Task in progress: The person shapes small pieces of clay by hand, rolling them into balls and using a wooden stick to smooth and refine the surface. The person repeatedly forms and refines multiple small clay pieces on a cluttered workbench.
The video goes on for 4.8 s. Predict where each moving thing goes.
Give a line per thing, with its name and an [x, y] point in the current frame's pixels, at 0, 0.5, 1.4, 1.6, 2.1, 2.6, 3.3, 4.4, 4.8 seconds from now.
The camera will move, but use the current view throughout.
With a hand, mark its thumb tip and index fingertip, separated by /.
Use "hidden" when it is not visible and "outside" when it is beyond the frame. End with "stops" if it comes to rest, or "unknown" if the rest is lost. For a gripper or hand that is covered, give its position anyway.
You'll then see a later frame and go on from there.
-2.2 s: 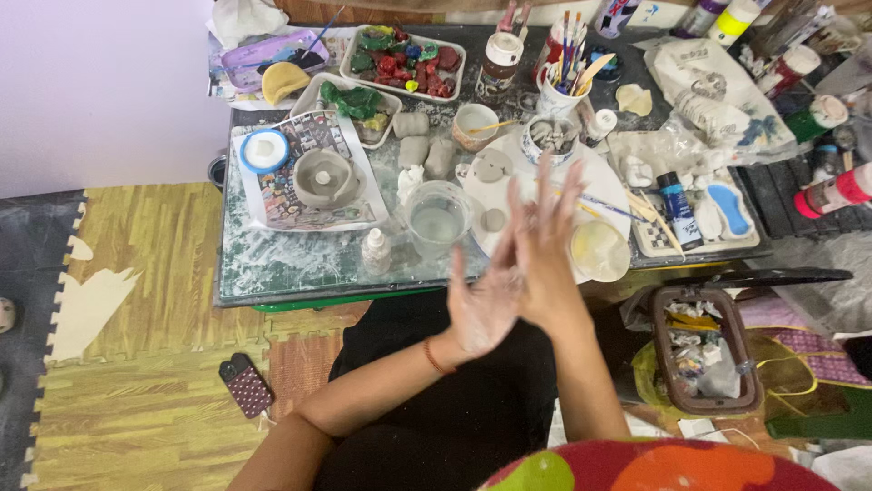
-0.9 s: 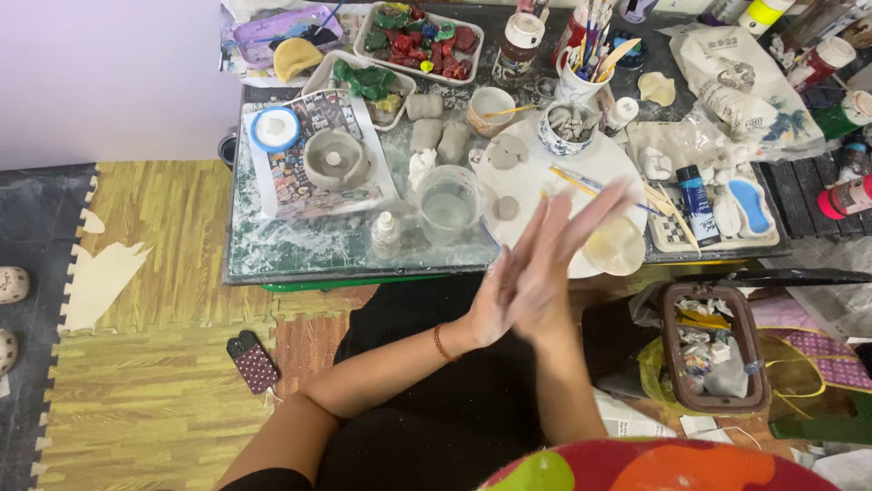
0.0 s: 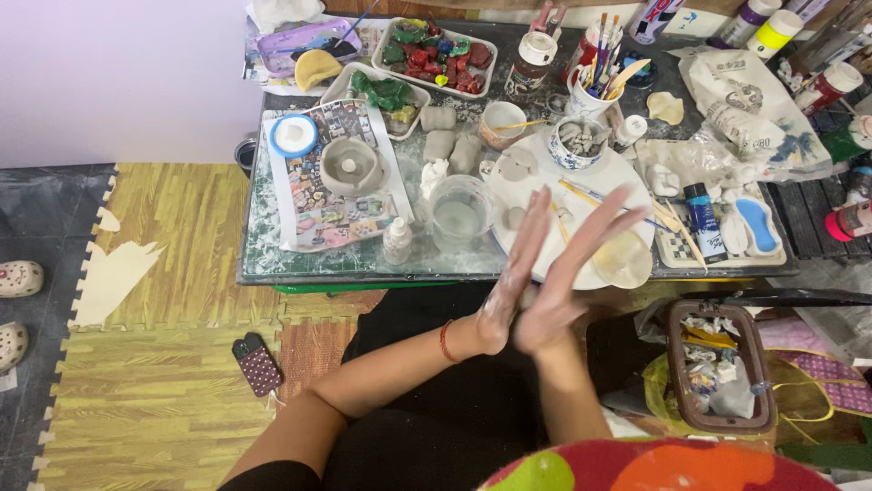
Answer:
small grey clay ball: [527, 296] [490, 270] [438, 233] [432, 226] [437, 221] [552, 233] [726, 218] [657, 255] [677, 255]
yellow sculpting stick: [563, 229] [563, 229] [578, 211] [539, 206] [524, 202] [652, 282] outside [774, 362] [810, 331]
left hand: [501, 288]/[542, 202] [553, 280]/[576, 252] [423, 216]/[451, 226] [424, 224]/[440, 214] [425, 227]/[439, 199] [534, 211]/[575, 218] [713, 216]/[750, 209] [625, 246]/[686, 242] [668, 283]/[696, 226]
right hand: [546, 308]/[609, 214] [597, 269]/[672, 198] [576, 247]/[591, 220] [530, 212]/[522, 201] [553, 196]/[526, 198] [665, 284]/[650, 280] [855, 351]/[788, 328] [755, 349]/[732, 341] [792, 333]/[736, 314]

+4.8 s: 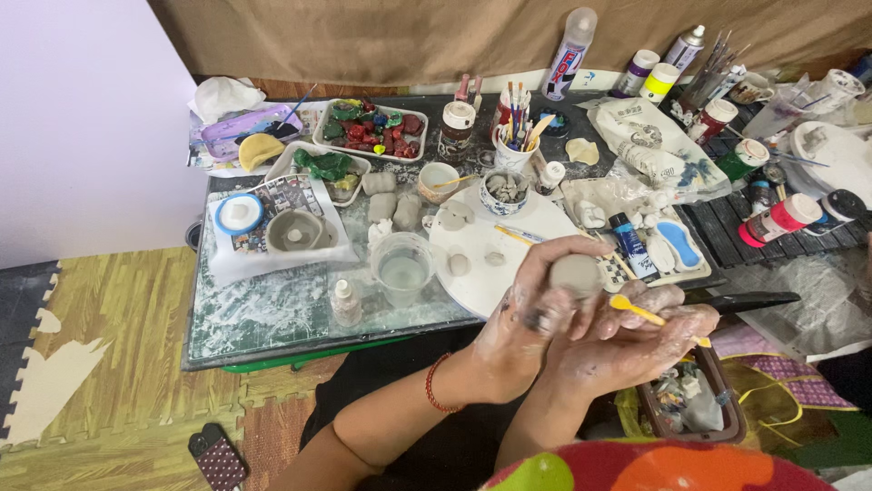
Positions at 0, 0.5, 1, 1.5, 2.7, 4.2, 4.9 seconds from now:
small grey clay ball: [575, 277] [600, 316] [594, 307] [582, 299] [576, 304] [570, 296] [560, 286]
yellow sculpting stick: [659, 321] [695, 368] [677, 349] [676, 366] [663, 346] [653, 339] [637, 327]
left hand: [569, 301]/[588, 250] [601, 352]/[607, 285] [587, 341]/[599, 279] [586, 336]/[593, 270] [562, 325]/[585, 286] [559, 318]/[580, 285] [544, 303]/[561, 248]
right hand: [694, 331]/[653, 323] [632, 337]/[744, 377] [700, 351]/[691, 345] [718, 370]/[693, 361] [693, 349]/[685, 330] [674, 345]/[663, 331] [664, 336]/[657, 320]

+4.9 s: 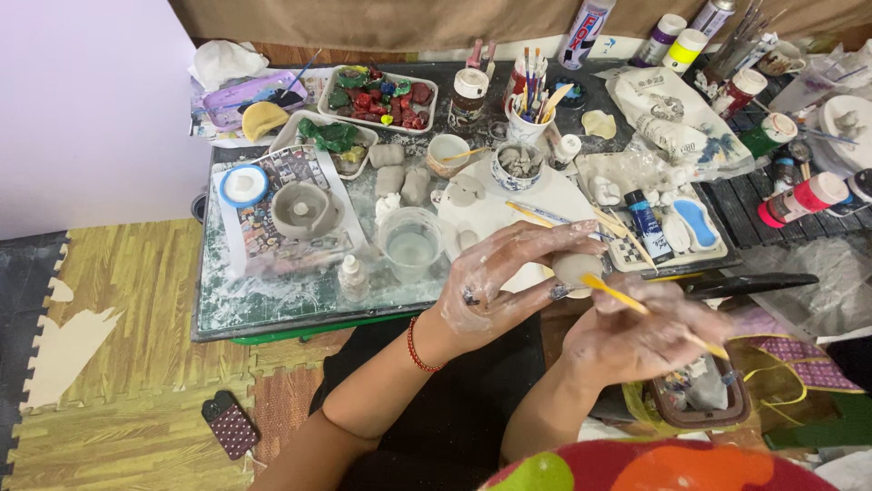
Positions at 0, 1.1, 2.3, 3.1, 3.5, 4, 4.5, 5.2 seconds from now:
yellow sculpting stick: [654, 315] [666, 294] [675, 302] [660, 297] [668, 308] [662, 317] [646, 309] [651, 299]
left hand: [559, 289]/[580, 231] [563, 286]/[586, 244] [576, 284]/[582, 236] [567, 288]/[586, 248] [548, 284]/[595, 252] [561, 289]/[592, 242] [567, 289]/[590, 254] [577, 299]/[597, 249]
right hand: [683, 325]/[675, 308] [690, 304]/[674, 296] [705, 299]/[685, 302] [683, 300]/[671, 297] [686, 323]/[675, 309] [677, 325]/[669, 316] [656, 315]/[660, 306] [675, 305]/[663, 297]

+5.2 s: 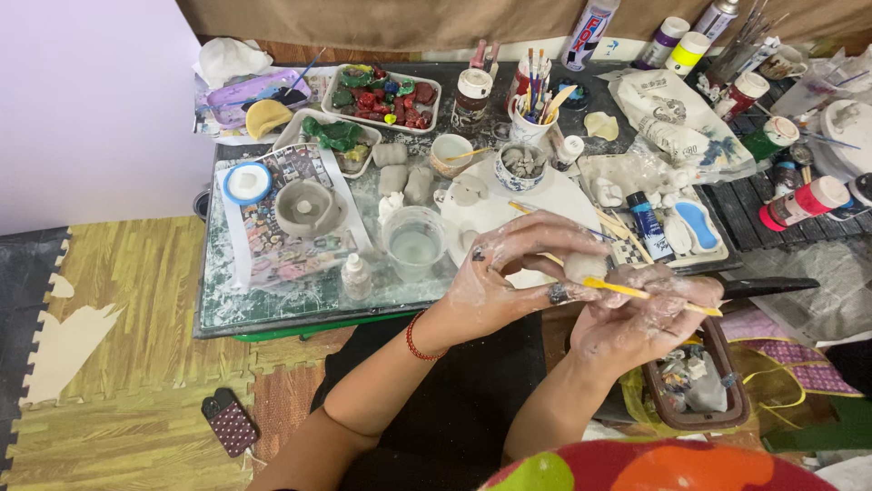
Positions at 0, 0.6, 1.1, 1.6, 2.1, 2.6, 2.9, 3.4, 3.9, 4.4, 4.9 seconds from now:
small grey clay ball: [585, 269] [571, 246] [572, 245] [562, 248] [560, 244] [559, 248] [558, 241] [559, 246] [558, 247] [548, 246] [520, 251]
yellow sculpting stick: [651, 296] [667, 318] [652, 309] [644, 285] [660, 288] [629, 291] [643, 291] [646, 300] [617, 288] [617, 281] [632, 284]
left hand: [578, 295]/[599, 245] [566, 273]/[588, 226] [559, 247]/[588, 211] [540, 231]/[574, 233] [543, 233]/[565, 231] [542, 238]/[556, 231] [535, 229]/[565, 225] [534, 229]/[571, 226] [536, 228]/[577, 227] [527, 223]/[570, 217] [515, 218]/[544, 220]
right hand: [675, 302]/[663, 294] [691, 318]/[698, 302] [676, 310]/[681, 298] [661, 292]/[662, 291] [685, 287]/[670, 291] [646, 284]/[646, 285] [663, 295]/[664, 286] [668, 296]/[659, 295] [636, 287]/[640, 289] [633, 279]/[639, 284] [660, 277]/[650, 284]

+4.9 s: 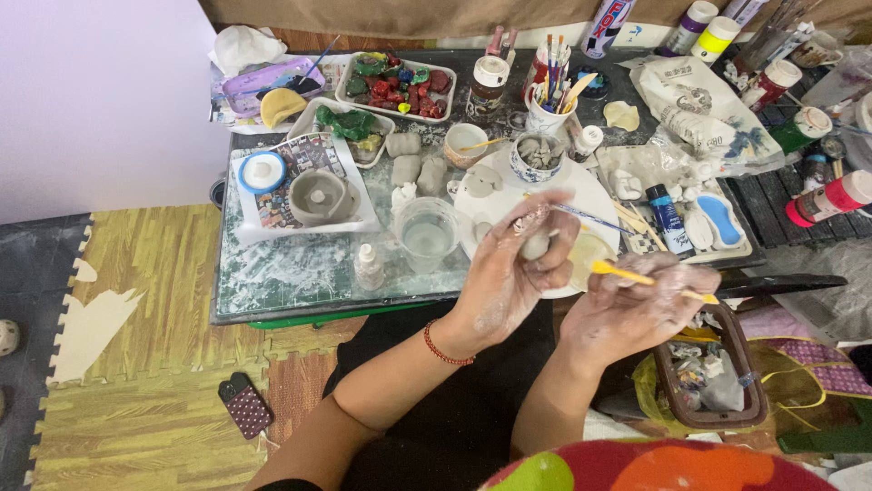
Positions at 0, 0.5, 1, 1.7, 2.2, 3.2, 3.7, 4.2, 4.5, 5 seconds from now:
small grey clay ball: [535, 244] [483, 222] [514, 247] [562, 287] [570, 285] [566, 286] [568, 291] [548, 308] [539, 323] [542, 327]
yellow sculpting stick: [654, 282] [558, 238] [542, 221] stops
left hand: [531, 210]/[562, 212] [476, 176]/[503, 190] [568, 216]/[598, 167] [544, 245]/[593, 178] [541, 249]/[587, 182] [524, 262]/[576, 191] [527, 265]/[575, 197] [526, 272]/[571, 212] [528, 279]/[565, 219] [537, 298]/[580, 250]
right hand: [684, 275]/[673, 282] [551, 241]/[557, 224] [583, 240]/[624, 179] [597, 324]/[696, 263] [592, 288]/[709, 247] [579, 293]/[684, 247] [567, 340]/[677, 290] [553, 335]/[640, 273] [560, 377]/[666, 338] [568, 361]/[677, 327]

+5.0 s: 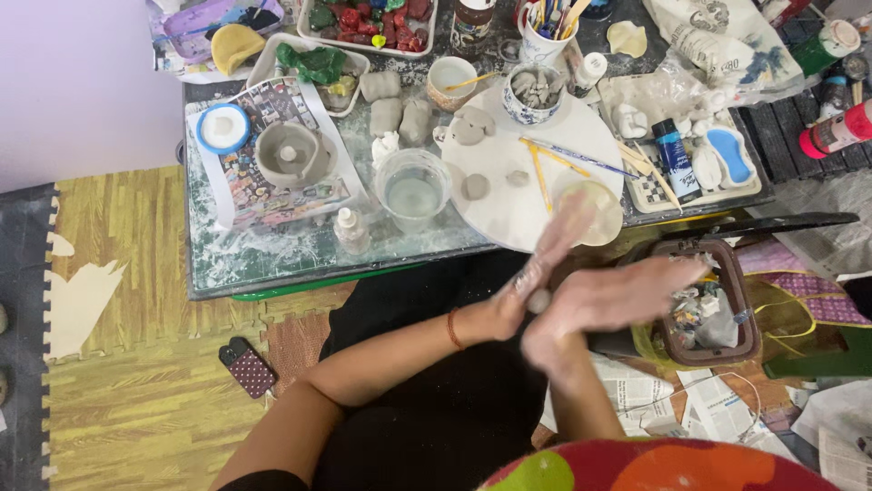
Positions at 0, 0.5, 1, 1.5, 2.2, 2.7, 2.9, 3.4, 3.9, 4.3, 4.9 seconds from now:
small grey clay ball: [538, 300] [525, 303] [530, 305] [533, 310] [538, 318] [506, 292] [512, 293] [532, 297] [525, 299] [529, 309] [533, 300]
left hand: [531, 270]/[581, 209] [513, 251]/[570, 191] [523, 268]/[586, 219] [615, 328]/[652, 257] [541, 278]/[599, 251] [489, 204]/[571, 197] [487, 202]/[573, 196] [518, 221]/[575, 205] [515, 230]/[571, 223] [520, 231]/[579, 231] [518, 235]/[582, 257]
right hand: [566, 336]/[691, 296] [584, 333]/[660, 286] [635, 349]/[672, 275] [589, 283]/[616, 246] [631, 299]/[626, 245] [499, 307]/[517, 274] [505, 306]/[526, 281] [558, 284]/[574, 213] [595, 304]/[587, 204] [599, 311]/[590, 232] [516, 311]/[550, 287]

